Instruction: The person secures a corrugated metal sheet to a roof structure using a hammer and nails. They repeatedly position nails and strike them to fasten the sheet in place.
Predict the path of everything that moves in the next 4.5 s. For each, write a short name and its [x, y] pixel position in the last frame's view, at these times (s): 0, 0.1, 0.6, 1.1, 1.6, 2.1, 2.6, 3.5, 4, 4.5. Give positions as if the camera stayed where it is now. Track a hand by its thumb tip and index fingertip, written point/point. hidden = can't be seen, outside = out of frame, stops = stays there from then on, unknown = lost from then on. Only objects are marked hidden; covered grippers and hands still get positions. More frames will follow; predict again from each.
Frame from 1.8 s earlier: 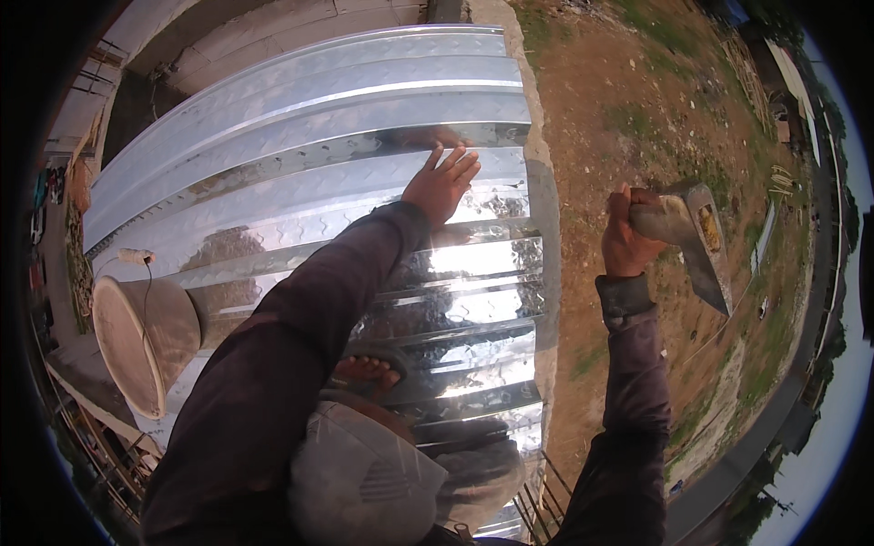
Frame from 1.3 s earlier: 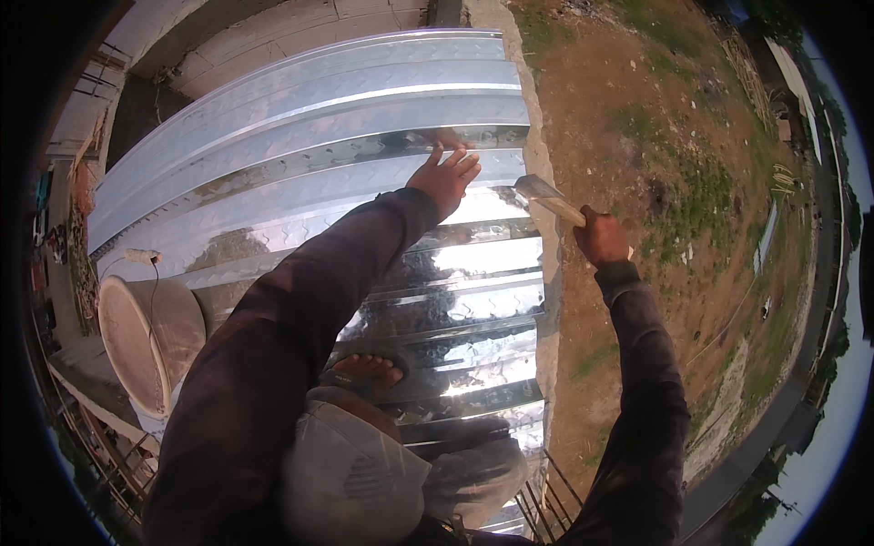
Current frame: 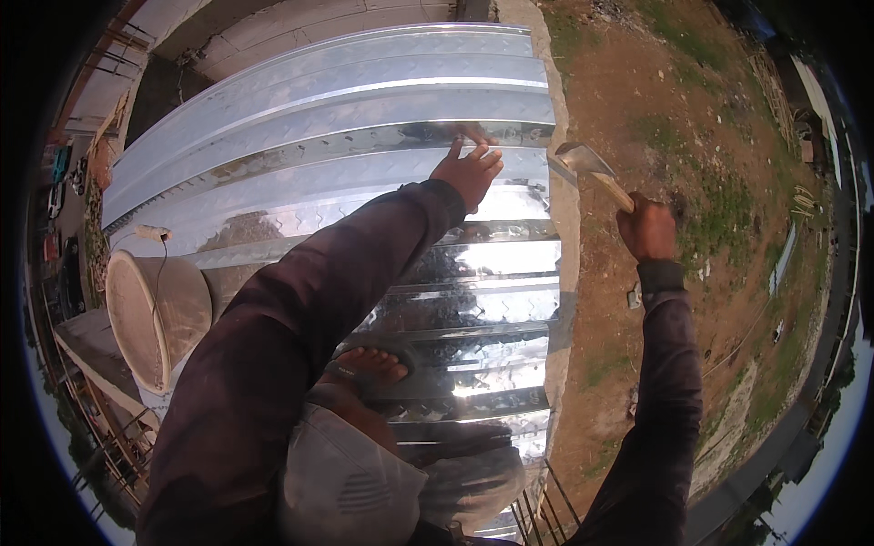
hatchet with wooden handle: [605, 179] [678, 132] [744, 181] [605, 203] [592, 212] [633, 202] [643, 426] [538, 495] [541, 494] [573, 470]
left hand: [468, 199]/[497, 155] [469, 207]/[498, 164] [470, 201]/[498, 165] [479, 204]/[506, 166] [471, 205]/[500, 162] [470, 203]/[501, 160] [470, 197]/[503, 158] [326, 297]/[336, 267] [247, 327]/[247, 300] [140, 331]/[142, 325]
right hand: [625, 209]/[630, 202] [651, 170]/[656, 158] [658, 180]/[663, 168] [612, 223]/[614, 216] [610, 240]/[612, 231] [615, 218]/[619, 204] [614, 405]/[631, 395] [542, 510]/[548, 503] [542, 507]/[548, 502] [566, 488]/[581, 476]

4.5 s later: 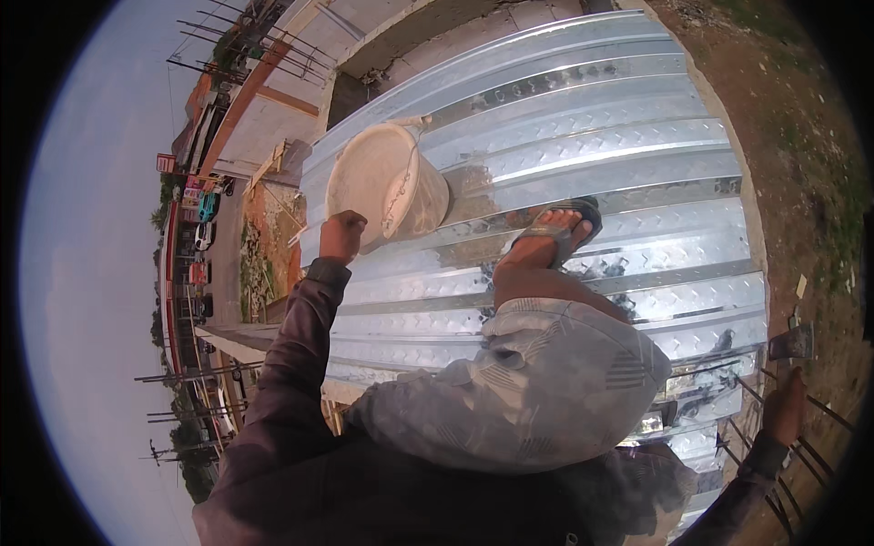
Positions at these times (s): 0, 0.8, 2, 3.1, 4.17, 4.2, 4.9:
hatchet with wooden handle: [789, 362] [785, 356] [664, 445] [743, 378] [738, 437] [740, 431] [696, 412]
metal nail: hidden hidden [756, 349] [747, 304] [716, 245] [717, 245] [732, 234]
left hand: [358, 225]/[360, 223] [393, 215]/[396, 210] [755, 361]/[755, 357] [746, 311]/[747, 308] [718, 259]/[718, 253] [717, 259]/[718, 252] [736, 249]/[736, 245]
right hand: [786, 390]/[798, 368] [785, 380]/[793, 362] [648, 446]/[657, 444] [716, 387]/[727, 387] [709, 448]/[715, 449] [709, 443]/[719, 444] [681, 427]/[677, 432]

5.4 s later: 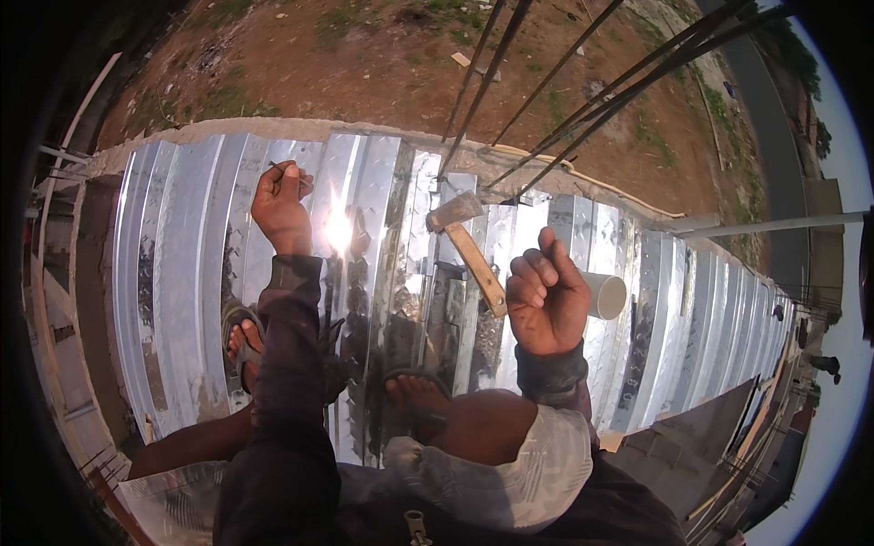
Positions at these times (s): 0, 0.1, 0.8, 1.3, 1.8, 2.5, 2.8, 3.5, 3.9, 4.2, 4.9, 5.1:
hatchet with wooden handle: [467, 248] [467, 248] [460, 244] [443, 179] [455, 177] [306, 206] [231, 245] [245, 218] [157, 276] [119, 453] [224, 512] [226, 516]
beige plastic bucket: [173, 440] [173, 440] [173, 440] [173, 440] [173, 440] [194, 480] [192, 465] [178, 464] [190, 462] stops
metal nail: [277, 167] [282, 167] [261, 113] hidden hidden hidden hidden hidden hidden [236, 520] stops
left hand: [292, 167]/[292, 163] [295, 168]/[295, 164] [275, 123]/[272, 117] [115, 296]/[115, 287] outside [233, 509]/[241, 510] [235, 486]/[241, 486] [187, 490]/[197, 497] [196, 494]/[218, 499] [243, 524]/[244, 520] [234, 525]/[233, 522] [234, 524]/[233, 521]
right hand: [564, 246]/[548, 233] [562, 246]/[549, 234] [463, 297]/[483, 284] [454, 237]/[468, 223] [476, 211]/[482, 202] [335, 238]/[343, 234] [259, 250]/[257, 239] [279, 219]/[275, 209] [186, 288]/[194, 277] [144, 474]/[145, 460] [243, 523]/[240, 515] [247, 528]/[243, 520]

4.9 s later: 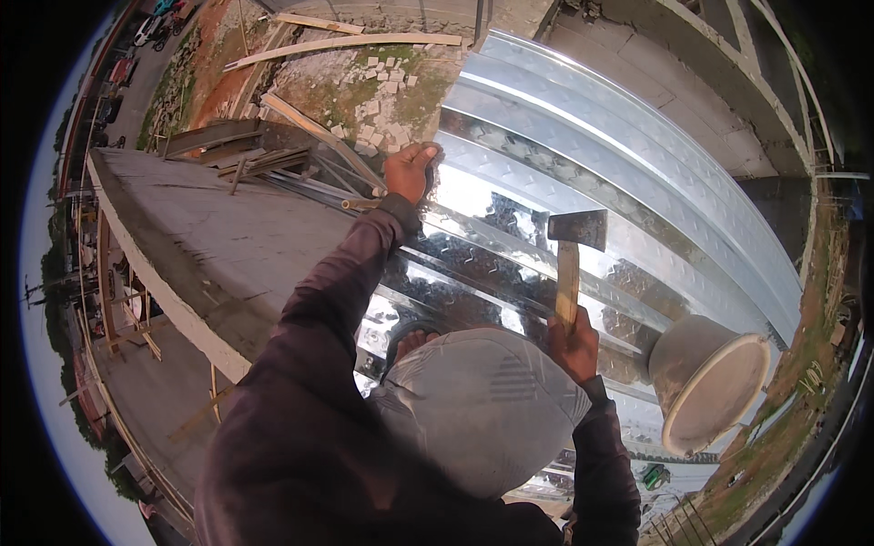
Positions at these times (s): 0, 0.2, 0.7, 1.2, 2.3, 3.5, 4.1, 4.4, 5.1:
hatchet with wooden handle: [568, 266] [546, 247] [477, 176] [466, 174] [479, 176] [507, 158] [472, 190] [471, 185] [573, 89]
metal nail: [485, 203] [475, 191] [453, 164] [451, 167] [450, 175] [454, 170] [457, 177] [456, 173] hidden
left hand: [434, 153]/[438, 152] [444, 162]/[449, 161] [445, 163]/[452, 163] [443, 165]/[446, 165] [446, 172]/[446, 167] [453, 171]/[452, 163] [451, 172]/[452, 167] [451, 172]/[454, 167] [424, 236]/[426, 218]
right hand: [554, 321]/[562, 313] [529, 303]/[541, 298] [471, 233]/[485, 226] [460, 234]/[476, 228] [461, 228]/[481, 220] [471, 221]/[492, 217] [462, 237]/[478, 236] [463, 236]/[478, 237] [494, 157]/[507, 156]

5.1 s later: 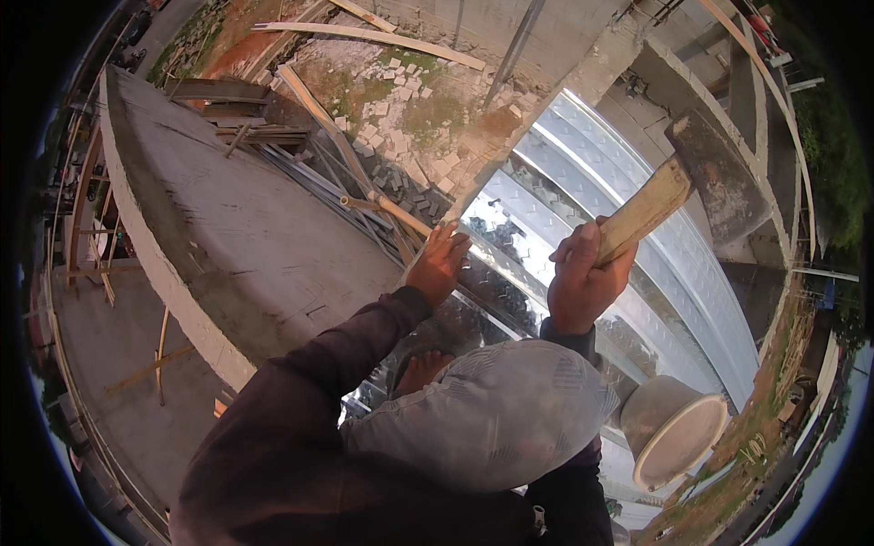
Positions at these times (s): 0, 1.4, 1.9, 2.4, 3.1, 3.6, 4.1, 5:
hatchet with wooden handle: [662, 198] [707, 202] [708, 272] [662, 287] [564, 175] [569, 183] [527, 228] [548, 257]
right hand: [589, 227]/[592, 227] [628, 205]/[613, 212] [616, 233]/[602, 225] [591, 258]/[598, 247] [546, 229]/[555, 239] [547, 227]/[561, 230] [538, 264]/[554, 265] [545, 302]/[559, 304]

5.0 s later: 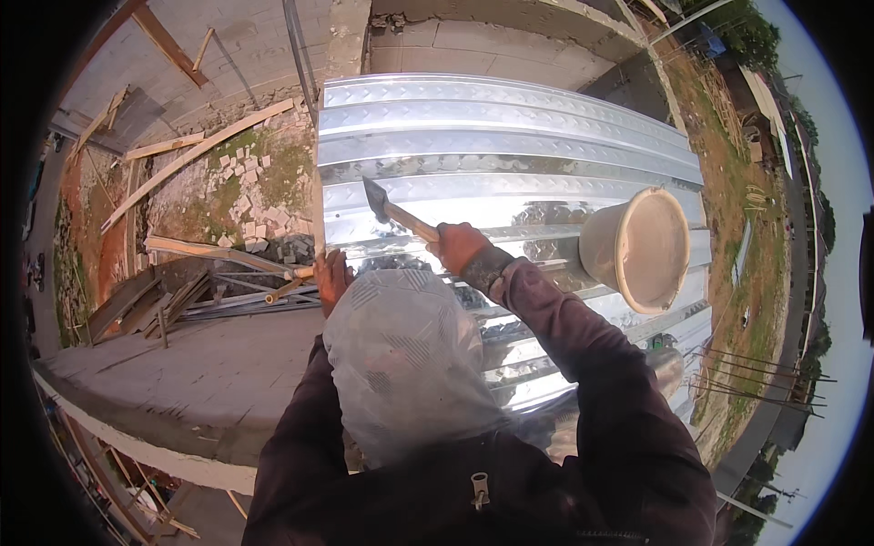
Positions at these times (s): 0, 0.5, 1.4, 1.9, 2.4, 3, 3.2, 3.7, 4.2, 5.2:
hatchet with wooden handle: [403, 217] [569, 265] [561, 261] [544, 295] [531, 292] [539, 290] [544, 295] [506, 149] [497, 129] [449, 81]
metal nail: hidden hidden hidden hidden hidden [595, 127] [380, 121] [383, 120] [395, 125] [343, 91]
left hand: [349, 269]/[343, 253] [359, 253]/[357, 243] [343, 266]/[340, 263] [616, 227]/[616, 224] [593, 250]/[590, 248] [576, 143]/[579, 142] [379, 150]/[389, 129] [379, 126]/[378, 117] [386, 128]/[387, 121] [339, 85]/[339, 83]
right hand: [429, 250]/[444, 242] [584, 285]/[571, 267] [568, 307]/[562, 299] [535, 336]/[545, 307] [520, 336]/[530, 303] [533, 334]/[547, 308] [558, 341]/[558, 319] [522, 190]/[529, 179] [500, 155]/[512, 156] [453, 105]/[464, 104]

